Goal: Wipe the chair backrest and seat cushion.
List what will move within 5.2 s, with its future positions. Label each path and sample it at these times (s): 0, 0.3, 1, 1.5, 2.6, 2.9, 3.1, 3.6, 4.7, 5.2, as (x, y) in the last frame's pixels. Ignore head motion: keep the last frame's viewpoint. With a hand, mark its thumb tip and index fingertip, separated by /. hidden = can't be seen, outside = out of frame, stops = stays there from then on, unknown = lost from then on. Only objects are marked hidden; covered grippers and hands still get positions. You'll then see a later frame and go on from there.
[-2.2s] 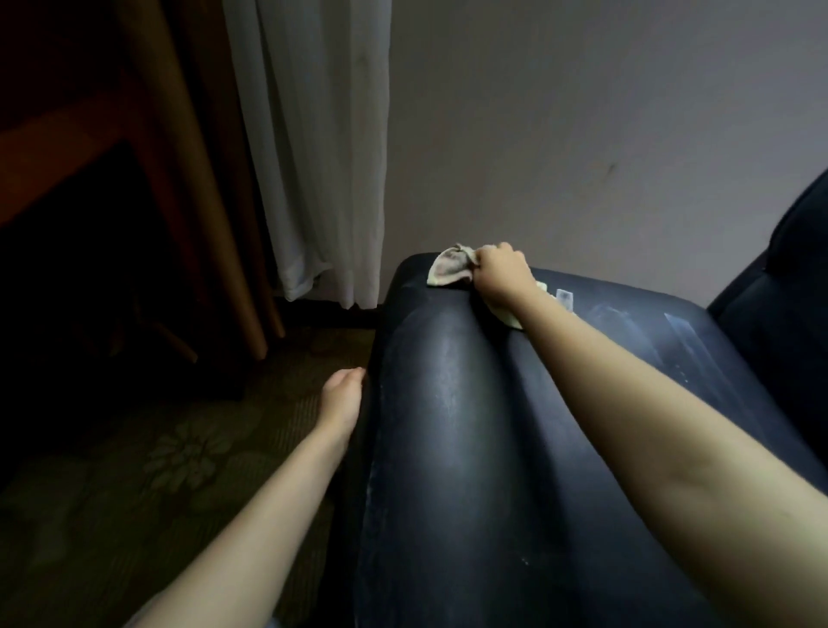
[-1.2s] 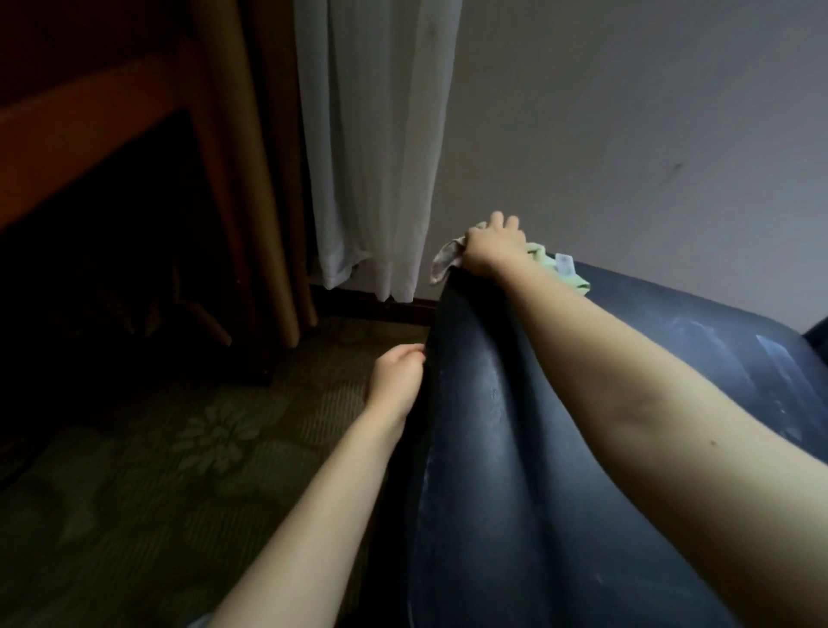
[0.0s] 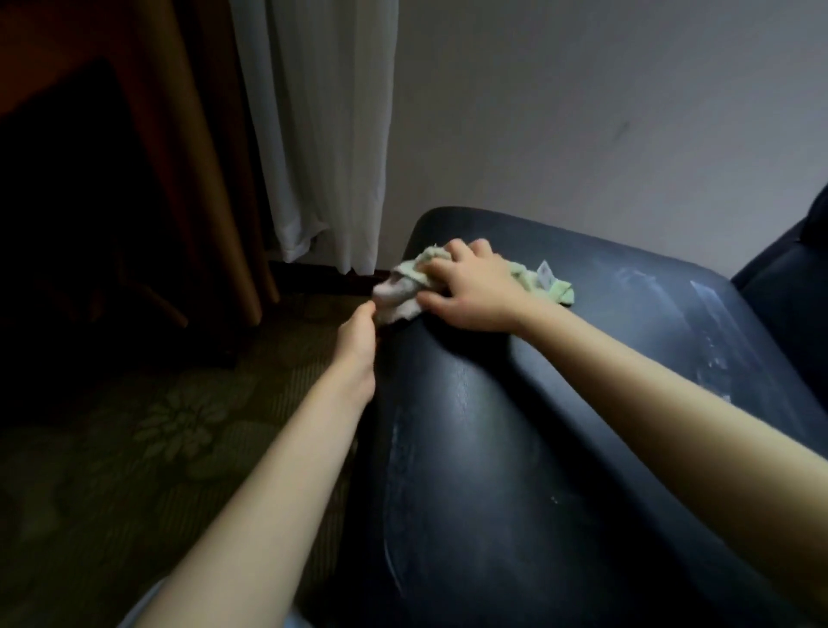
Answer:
light green cleaning cloth: (440, 276) (436, 377) (472, 248) (443, 292) (473, 335) (492, 295) (556, 266) (734, 307) (637, 252) (509, 241)
black leather chair: (595, 388) (593, 387) (591, 389) (586, 381) (618, 403) (615, 396) (606, 384) (624, 381) (577, 361) (569, 370)
left hand: (380, 305)/(398, 307) (381, 315)/(399, 319) (387, 313)/(401, 316) (375, 308)/(392, 312) (402, 316)/(414, 304) (452, 284)/(439, 293) (469, 285)/(442, 313) (489, 295)/(453, 307) (447, 279)/(451, 256) (443, 275)/(433, 216)
right hand: (417, 292)/(424, 269) (387, 425)/(399, 394) (460, 253)/(459, 251) (437, 304)/(430, 287) (446, 356)/(438, 316) (492, 306)/(467, 274) (560, 275)/(545, 252) (753, 319)/(748, 307) (639, 256)/(638, 251) (516, 256)/(505, 240)

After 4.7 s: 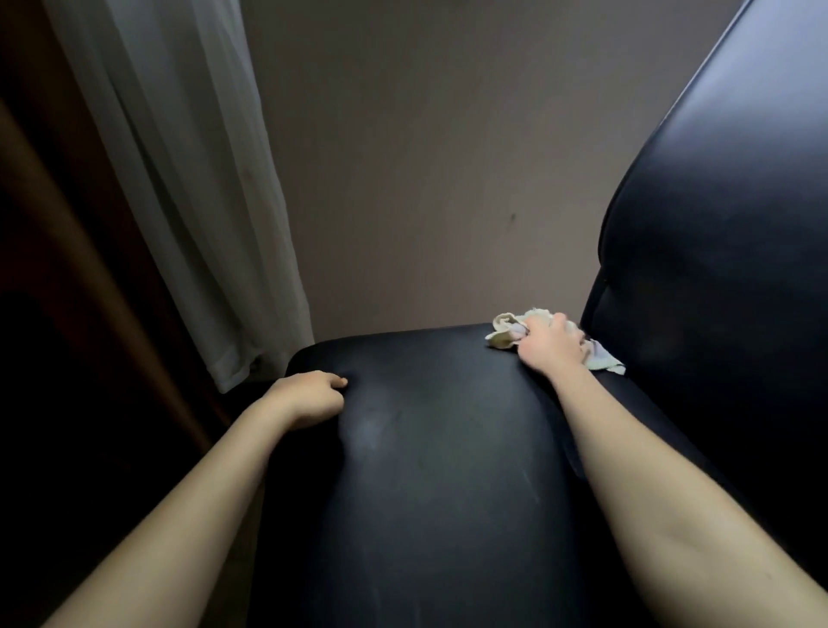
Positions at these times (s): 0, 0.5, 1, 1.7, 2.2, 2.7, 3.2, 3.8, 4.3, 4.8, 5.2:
light green cleaning cloth: (528, 330) (400, 346) (455, 338) (565, 339) (606, 389) (672, 584) (606, 365) (578, 464) (555, 407) (528, 340) (512, 494)
black leather chair: (472, 453) (468, 463) (468, 455) (486, 446) (496, 457) (498, 480) (505, 469) (502, 478) (495, 478) (494, 464) (494, 486)
left hand: (330, 400)/(344, 372) (327, 396)/(320, 341) (387, 387)/(343, 378) (395, 372)/(357, 344) (414, 361)/(386, 329) (437, 363)/(407, 350) (482, 400)/(456, 387) (509, 398)/(465, 385) (473, 405)/(449, 397) (445, 401)/(459, 393) (427, 402)/(456, 386)
right hand: (528, 335)/(531, 328) (406, 360)/(400, 345) (454, 348)/(456, 332) (580, 345)/(567, 331) (625, 398)/(610, 378) (689, 602)/(646, 545) (616, 371)/(603, 357) (589, 483)/(556, 448) (562, 412)/(540, 399) (535, 347)/(520, 337) (516, 504)/(491, 469)

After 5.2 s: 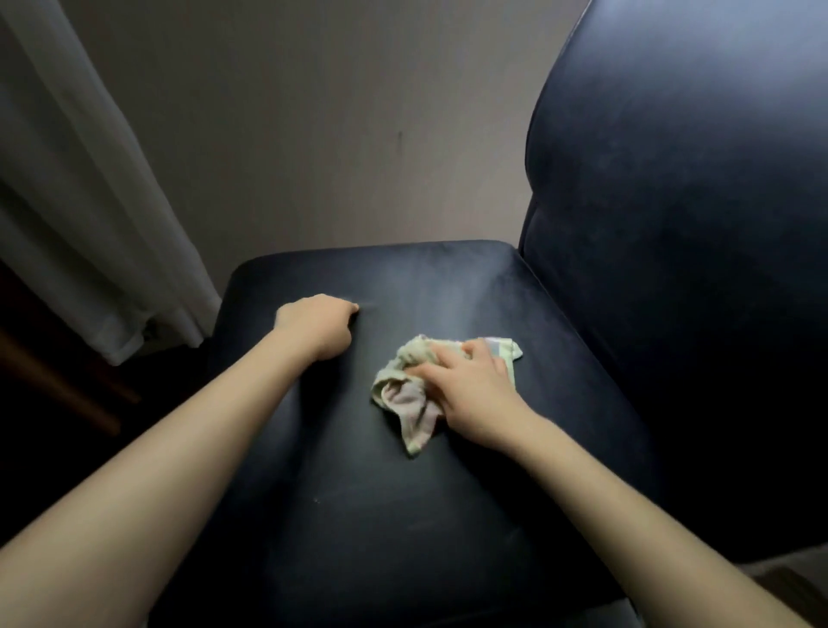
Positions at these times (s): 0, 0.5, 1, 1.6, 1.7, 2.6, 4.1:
light green cleaning cloth: (420, 382) (391, 329) (380, 272) (503, 441) (556, 421) (462, 250) (621, 484)
left hand: (333, 322)/(362, 304) (290, 318)/(323, 303) (312, 322)/(313, 320) (380, 319)/(376, 318) (414, 330)/(400, 324) (438, 330)/(399, 322) (437, 334)/(415, 299)
right hand: (424, 389)/(401, 367) (398, 334)/(374, 318) (382, 278)/(376, 278) (526, 456)/(489, 430) (572, 433)/(533, 407) (468, 257)/(473, 248) (635, 505)/(596, 457)

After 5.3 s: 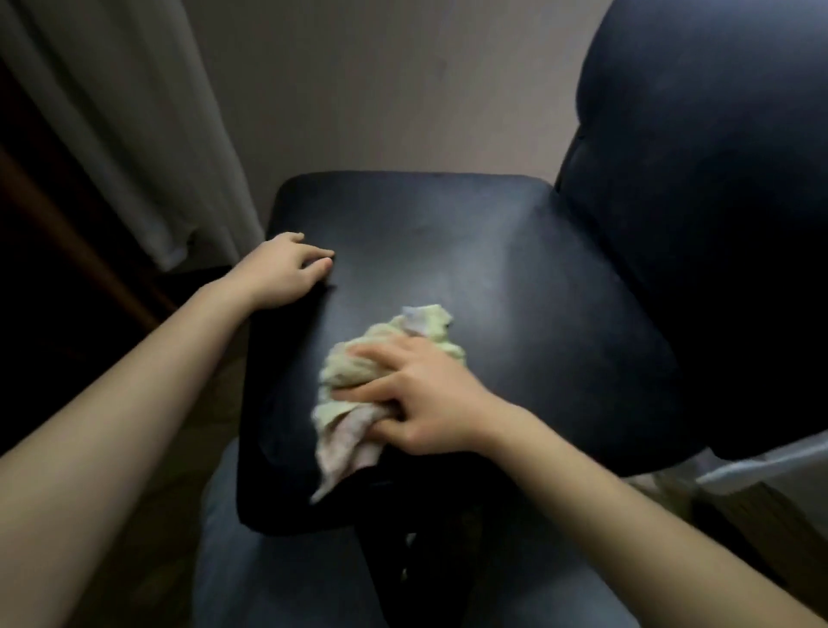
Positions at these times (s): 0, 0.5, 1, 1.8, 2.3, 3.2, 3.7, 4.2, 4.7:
light green cleaning cloth: (369, 386) (385, 441) (313, 270) (315, 252) (272, 348) (401, 179) (413, 205) (292, 228) (526, 206)
left hand: (330, 260)/(334, 250) (325, 275)/(315, 294) (262, 253)/(280, 260) (277, 230)/(274, 251) (256, 197)/(261, 221) (289, 273)/(264, 259) (292, 327)/(245, 291) (297, 303)/(226, 222) (300, 303)/(267, 215)
right hand: (364, 417)/(340, 398) (405, 471)/(357, 467) (295, 288)/(293, 275) (263, 306)/(259, 268) (273, 381)/(264, 371) (393, 183)/(395, 178) (406, 213)/(399, 206) (263, 260)/(248, 243) (525, 213)/(529, 198)

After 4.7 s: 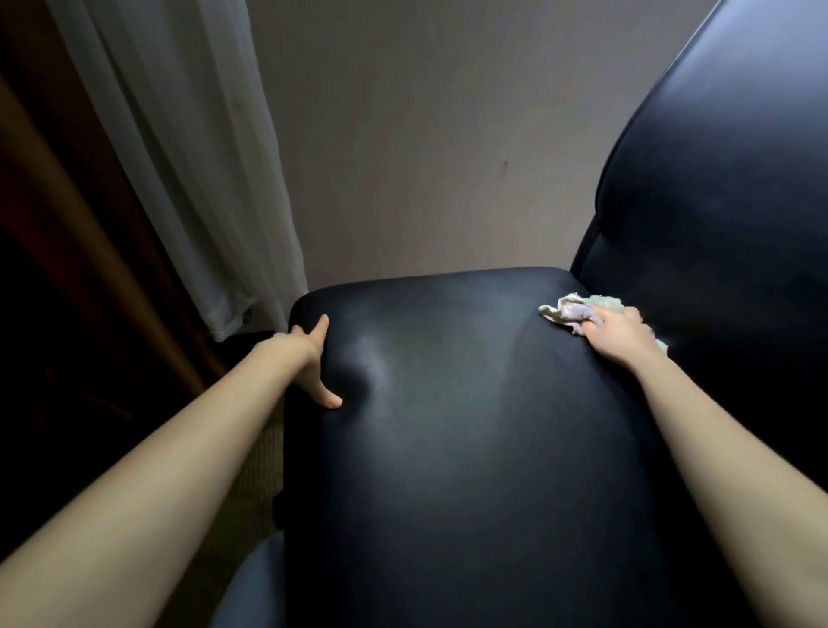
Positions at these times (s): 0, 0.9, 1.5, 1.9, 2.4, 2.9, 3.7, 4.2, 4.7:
light green cleaning cloth: (586, 315) (554, 277) (618, 381) (622, 369) (601, 338) (542, 466) (603, 466) (567, 336) (714, 487)
black leather chair: (485, 414) (471, 387) (481, 406) (478, 412) (497, 423) (505, 444) (494, 443) (489, 424) (491, 432)
left hand: (339, 404)/(321, 309) (340, 375)/(342, 291) (347, 345)/(359, 301) (346, 352)/(361, 285) (381, 420)/(413, 326) (405, 422)/(421, 335) (429, 421)/(451, 323) (423, 414)/(454, 319) (423, 399)/(451, 319)
right hand: (586, 323)/(590, 306) (555, 282)/(555, 269) (611, 390)/(615, 362) (625, 379)/(617, 351) (603, 347)/(591, 322) (551, 493)/(517, 455) (607, 486)/(575, 432) (575, 351)/(552, 334) (724, 506)/(692, 469)

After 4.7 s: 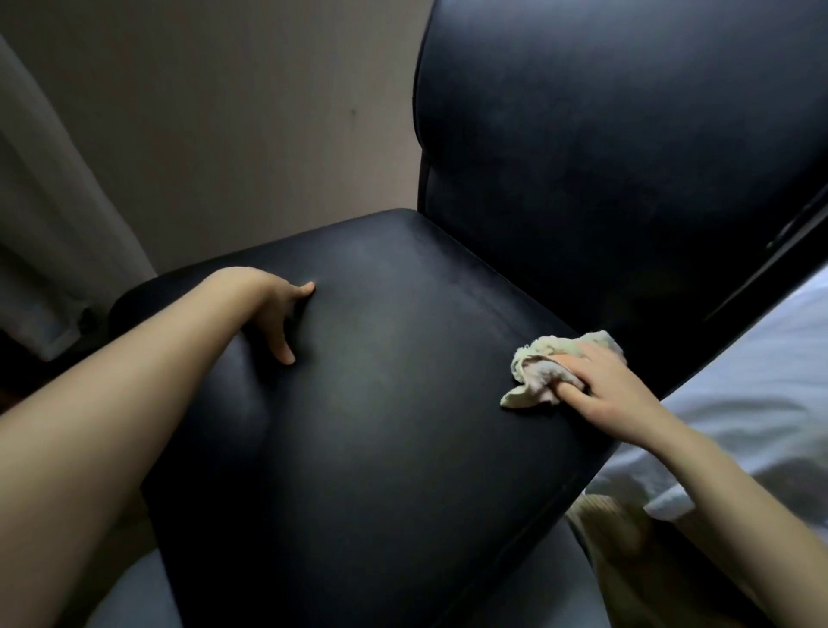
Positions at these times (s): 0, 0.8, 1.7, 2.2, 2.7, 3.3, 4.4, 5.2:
light green cleaning cloth: (550, 369) (441, 428) (473, 450) (557, 403) (428, 566) (486, 484) (252, 492) (477, 328)
black leather chair: (369, 375) (380, 377) (359, 375) (355, 376) (352, 376) (358, 382) (386, 400) (353, 380)
left hand: (290, 360)/(310, 276) (294, 353)/(292, 292) (307, 304)/(269, 301) (307, 305)/(281, 288) (307, 306)/(281, 290) (301, 314)/(271, 302) (246, 327)/(254, 321) (297, 297)/(285, 300)
right hand: (555, 381)/(537, 360) (449, 455)/(422, 424) (463, 483)/(446, 430) (562, 422)/(560, 379) (392, 597)/(427, 533) (470, 514)/(485, 474) (260, 526)/(237, 491) (466, 336)/(458, 315)

